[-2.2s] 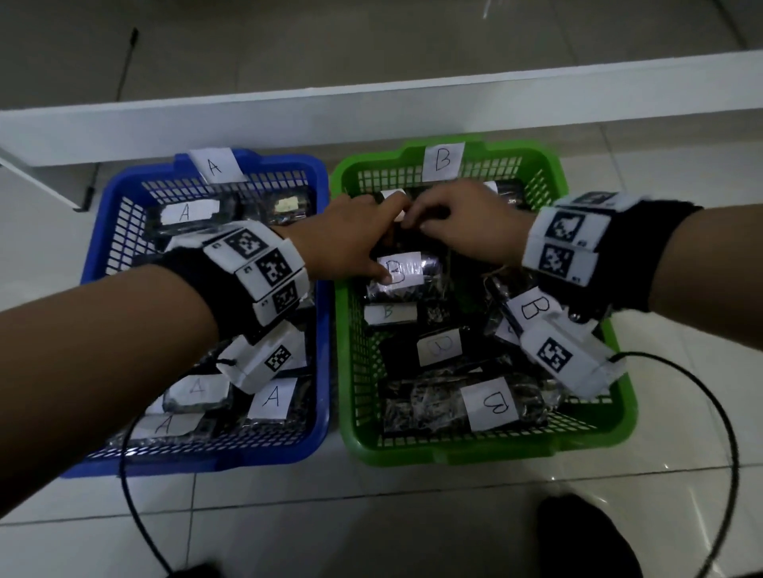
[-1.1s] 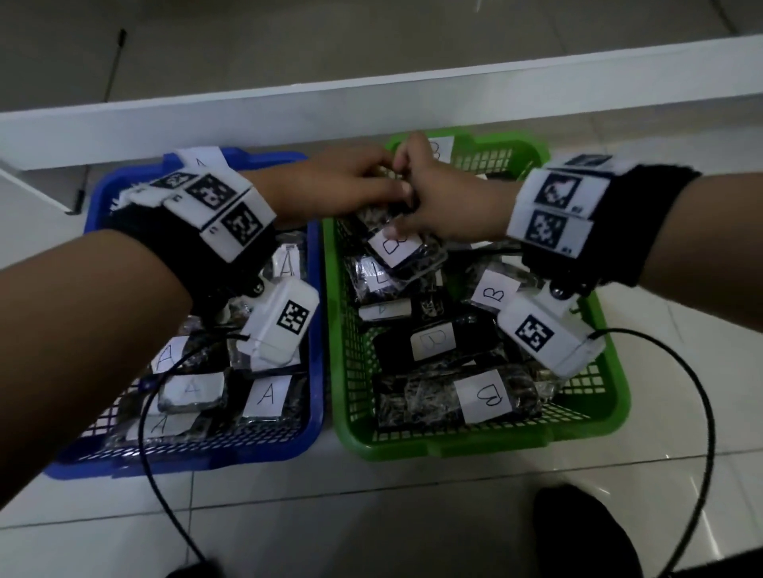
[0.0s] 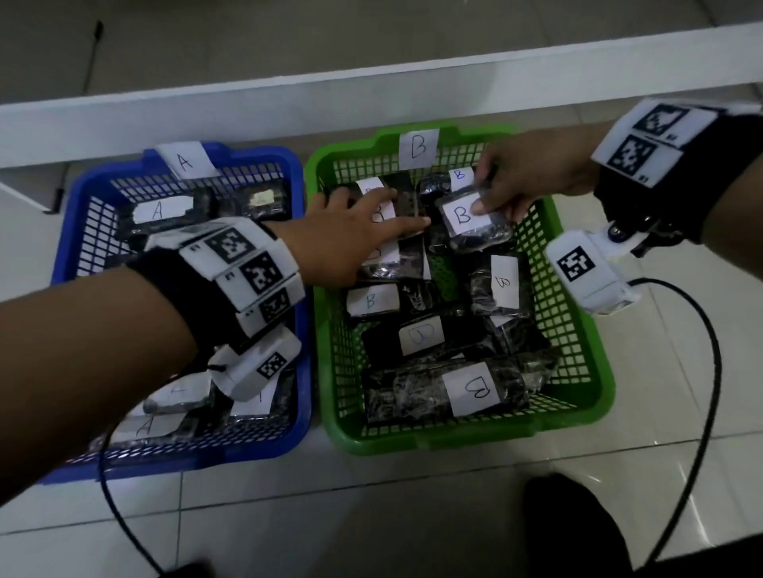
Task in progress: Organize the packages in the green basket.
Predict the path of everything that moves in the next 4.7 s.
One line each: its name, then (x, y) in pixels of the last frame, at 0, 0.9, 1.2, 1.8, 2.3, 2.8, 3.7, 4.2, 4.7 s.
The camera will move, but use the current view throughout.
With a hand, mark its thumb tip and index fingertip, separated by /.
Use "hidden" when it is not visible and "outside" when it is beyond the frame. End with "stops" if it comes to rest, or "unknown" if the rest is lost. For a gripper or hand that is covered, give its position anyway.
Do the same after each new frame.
small shiny package labeled B: (472, 218) (381, 220) (383, 216) (382, 225) (381, 221) (379, 243) stops
wrapped dark package with wide B label: (501, 284) (501, 284) (501, 284) (511, 304) (478, 198) (419, 190) (375, 185) (372, 187) (371, 189)
long dark wrapped package labeled B: hidden hidden hidden hidden (474, 292) (474, 292) (474, 292) (497, 306) (486, 303)
left hand: (353, 267)/(426, 212) (392, 260)/(400, 183) (391, 239)/(398, 191) (387, 257)/(392, 197) (392, 241)/(395, 186) (413, 186)/(414, 136) (374, 187)/(353, 155) (371, 187)/(349, 157) (369, 192)/(356, 156)
right hand: (472, 213)/(476, 194) (399, 209)/(402, 187) (470, 245)/(504, 247) (476, 297)/(486, 278) (445, 159)/(460, 160) (455, 184)/(473, 208) (478, 222)/(451, 213) (497, 281)/(478, 283) (485, 301)/(470, 285)

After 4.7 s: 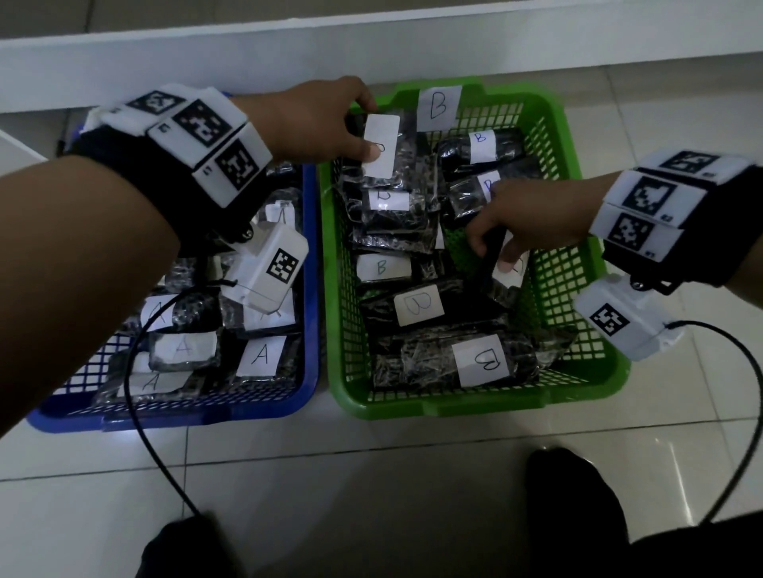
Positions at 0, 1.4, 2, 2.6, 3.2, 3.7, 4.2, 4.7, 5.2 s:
small shiny package labeled B: (392, 204) (392, 204) (392, 204) (392, 204) (424, 161) (484, 224) (493, 158) (472, 185) (470, 187)
wrapped dark package with wide B label: (386, 148) (390, 152) (401, 133) (473, 165) (508, 216) stops
thick plastic-wrapped package labeled B: hidden hidden hidden hidden hidden (403, 185) (393, 133) (401, 151) (395, 158)
small dark package with blue B: (482, 189) (482, 189) (486, 251) (483, 252) (483, 252) (483, 252) (483, 252) (483, 252) (475, 251)
left hand: (384, 150)/(372, 112) (388, 154)/(373, 117) (380, 116)/(376, 115) (442, 178)/(426, 138) (422, 197)/(424, 128) (382, 224)/(381, 162) (373, 175)/(367, 116) (380, 163)/(380, 123) (446, 260)/(462, 239)
right hand: (499, 272)/(484, 256) (529, 185)/(501, 164) (481, 239)/(477, 224) (494, 175)/(478, 160) (493, 150)/(503, 150) (483, 216)/(483, 197) (495, 147)/(495, 124) (480, 161)/(492, 139) (495, 335)/(498, 321)

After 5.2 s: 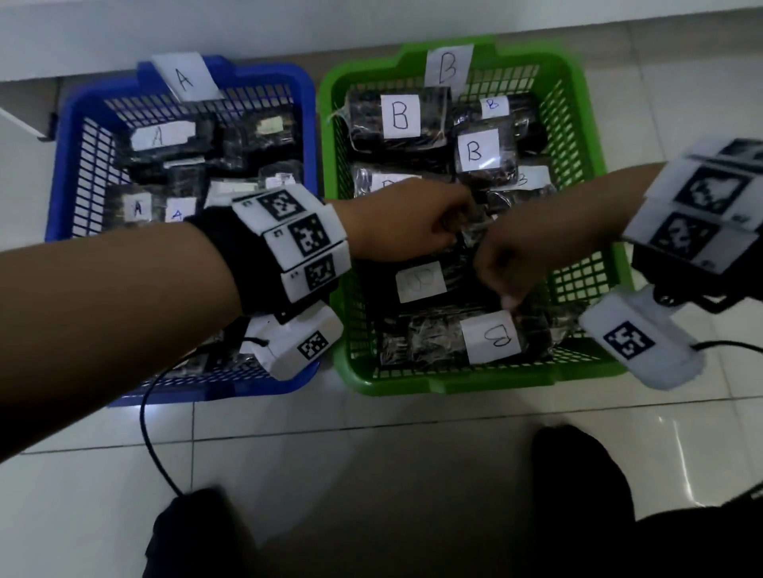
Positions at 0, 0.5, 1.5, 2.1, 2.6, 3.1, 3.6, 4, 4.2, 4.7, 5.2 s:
long clear-wrapped package labeled B: (482, 337) (477, 310) (539, 180) (525, 202) (531, 190) (472, 235) (467, 270) (434, 273) (438, 276) (434, 282) (429, 288)
long flat black package labeled B: (421, 281) (421, 281) (421, 281) (434, 295) (415, 263) (392, 238) (367, 212) (397, 245) (409, 259) (437, 290) (410, 223)
long dark wrapped package labeled B: hidden hidden hidden hidden hidden hidden hidden (504, 273) (522, 264) (534, 257) (514, 256)
left hand: (453, 234)/(470, 212) (454, 211)/(469, 203) (414, 317)/(411, 298) (432, 285)/(450, 261) (430, 258)/(428, 241) unknown
right hand: (503, 311)/(506, 296) (470, 327)/(436, 294) (541, 194)/(517, 153) (545, 188)/(526, 117) (560, 166)/(521, 103) (505, 219)/(476, 204) (503, 264)/(479, 252) (472, 254)/(501, 248) (539, 240)/(534, 224) (525, 212)/(534, 205) (516, 210)/(528, 208)

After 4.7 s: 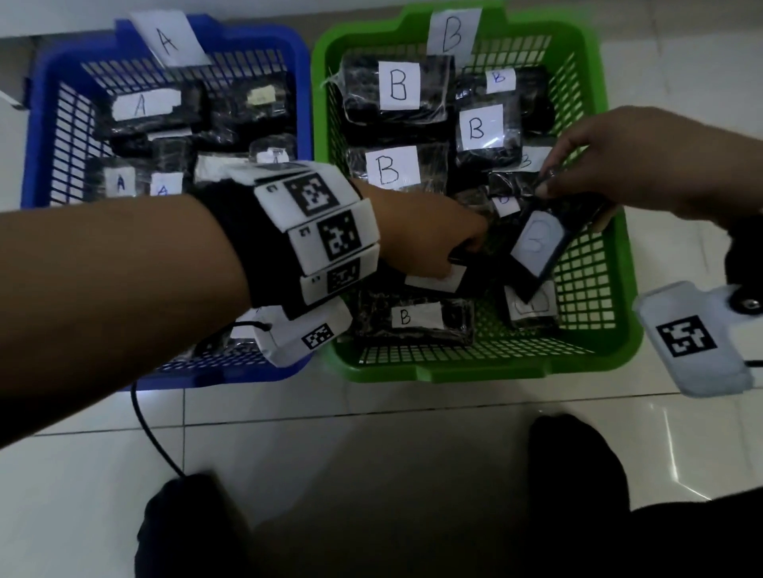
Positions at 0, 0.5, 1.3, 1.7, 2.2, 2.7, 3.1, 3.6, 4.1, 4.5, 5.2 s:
long flat black package labeled B: (436, 275) (411, 203) (379, 242) (388, 200) (392, 265) (392, 264) (391, 263) (391, 263) (393, 265) (535, 229) (496, 281)
small package with red B: (533, 303) (533, 303) (533, 303) (533, 303) (533, 303) (542, 308) (490, 276) (404, 183) (382, 171) (403, 202) (433, 259)
long dark wrapped package labeled B: (541, 242) (519, 239) (506, 218) (437, 249) (572, 203) (590, 209) (565, 245) (538, 287) stops
left hand: (454, 264)/(468, 242) (425, 190)/(424, 163) (391, 205)/(414, 172) (401, 153)/(420, 123) (439, 221)/(452, 197) (529, 308)/(533, 273) (484, 257)/(515, 243) (375, 158)/(424, 154) (363, 139)/(405, 144) (377, 171)/(426, 172) (443, 230)/(472, 207)
right hand: (532, 194)/(541, 186) (522, 191)/(535, 190) (509, 139)/(510, 147) (460, 211)/(446, 192) (564, 118)/(532, 122) (574, 156)/(563, 142) (559, 199)/(548, 182) (514, 262)/(530, 251) (401, 239)/(429, 218) (536, 197)/(527, 171) (488, 250)/(507, 213)

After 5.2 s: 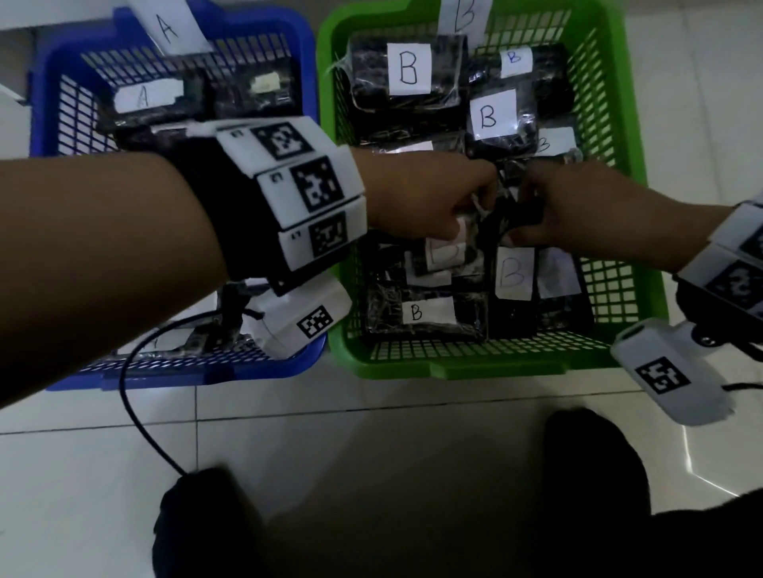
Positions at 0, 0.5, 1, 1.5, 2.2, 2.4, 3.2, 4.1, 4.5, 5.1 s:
small package with red B: (447, 250) (453, 252) (459, 257) (459, 257) (460, 253) stops
small shiny package labeled B: (498, 116) (498, 116) (496, 119) (497, 130) (425, 253) (411, 268) (391, 254) stops
thick plastic-wrapped package labeled B: (408, 70) (408, 70) (408, 70) (408, 70) (408, 70) (408, 70) (408, 70) (408, 70) (409, 69) (517, 118)
crinkled plastic package labeled B: hidden hidden (426, 172) (412, 161) (412, 161) (412, 161) (412, 161) (423, 173) stops
left hand: (457, 220)/(487, 195) (462, 178)/(474, 146) (418, 199)/(439, 140) (439, 252)/(470, 203) (424, 268)/(425, 216) (419, 258)/(395, 223) (395, 214)/(398, 203) (402, 242)/(405, 210) (390, 113)/(388, 23) (446, 190)/(429, 112)
right hand: (504, 240)/(523, 201) (475, 256)/(458, 227) (500, 155)/(503, 104) (501, 173)/(494, 89) (429, 280)/(446, 233) (429, 254)/(437, 218) (464, 242)/(451, 211) (456, 168)/(439, 145) (496, 81)/(486, 69) (531, 169)/(521, 84)

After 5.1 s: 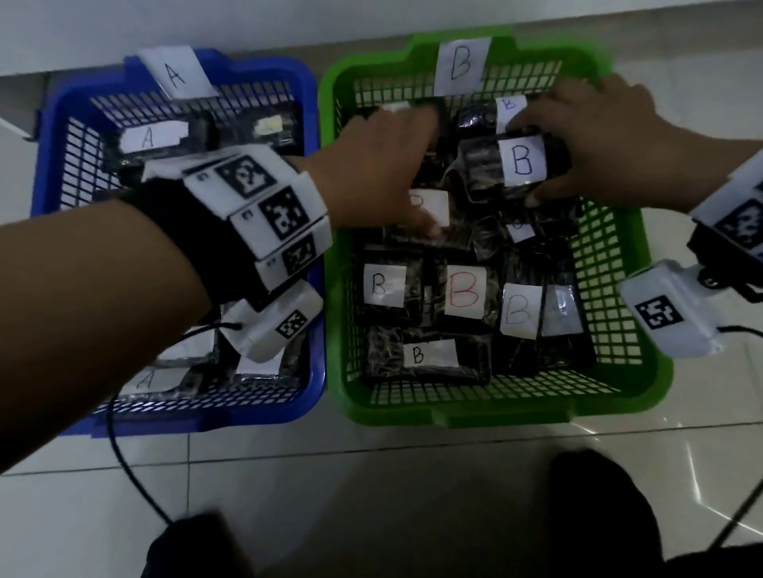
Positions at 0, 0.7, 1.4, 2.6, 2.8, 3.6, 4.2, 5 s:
long flat black package labeled B: (521, 311) (521, 311) (521, 311) (521, 311) (521, 311) (521, 311) (540, 304) (537, 306)
wrapped dark package with wide B label: (535, 190) (535, 190) (535, 190) (535, 190) (535, 190) (535, 190) (535, 190) (537, 168)
thick plastic-wrapped package labeled B: (513, 163) (500, 158) (472, 167) (461, 165) stops
crinkled plastic package labeled B: (427, 213) (414, 216) (428, 219) (456, 220) stops
left hand: (444, 230)/(427, 155) (403, 197)/(413, 174) (404, 250)/(420, 181) (454, 259)/(443, 191) (434, 253)/(420, 181) (437, 256)/(452, 203) (439, 257)/(447, 198) (422, 273)/(398, 244)
right hand: (527, 208)/(515, 127) (511, 204)/(508, 127) (480, 202)/(475, 133) (519, 180)/(516, 163) (499, 240)/(499, 204) (484, 230)/(508, 198) (522, 258)/(506, 233) (530, 235)/(528, 191)

